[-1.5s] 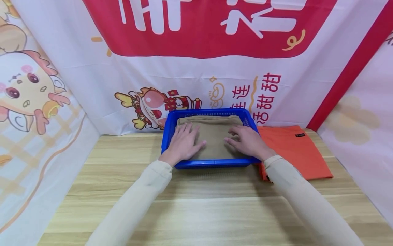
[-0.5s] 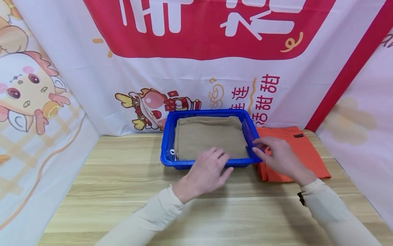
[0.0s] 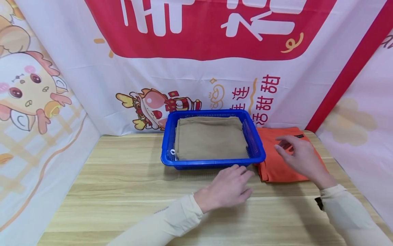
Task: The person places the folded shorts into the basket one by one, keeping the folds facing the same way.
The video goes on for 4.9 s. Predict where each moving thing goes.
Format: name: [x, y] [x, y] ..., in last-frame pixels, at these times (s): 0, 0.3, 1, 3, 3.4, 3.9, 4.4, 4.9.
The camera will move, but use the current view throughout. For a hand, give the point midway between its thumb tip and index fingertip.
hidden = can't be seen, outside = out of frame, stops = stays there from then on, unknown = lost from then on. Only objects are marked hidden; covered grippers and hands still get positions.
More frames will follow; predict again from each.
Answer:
folded orange shorts: [287, 154] [287, 154] [287, 154] [295, 172] [298, 181] [298, 183] [302, 183] [307, 185]
left hand: [249, 181] [256, 180] [264, 174] [261, 171] [267, 177] [265, 177] [271, 176] [284, 180]
right hand: [271, 144] [284, 144] [300, 149] [313, 170] [312, 176] [310, 181] [312, 178] [310, 175]

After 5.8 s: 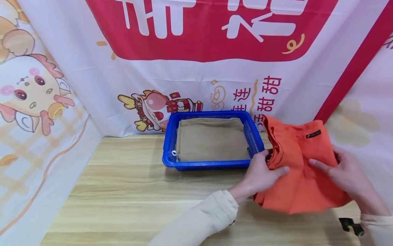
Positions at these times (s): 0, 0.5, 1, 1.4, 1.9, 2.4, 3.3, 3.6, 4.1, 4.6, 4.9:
folded orange shorts: [301, 164] [285, 146] [263, 137] [247, 134] [236, 134] [228, 130] [215, 132] [215, 136] [213, 137] stops
left hand: [282, 160] [251, 148] [227, 135] [212, 128] [204, 124] [197, 122] [189, 124] [189, 129] [181, 129] [197, 129] [200, 139]
right hand: [308, 152] [305, 143] [292, 135] [275, 128] [262, 122] [254, 118] [238, 117] [238, 123] [238, 127] [219, 132] [215, 141]

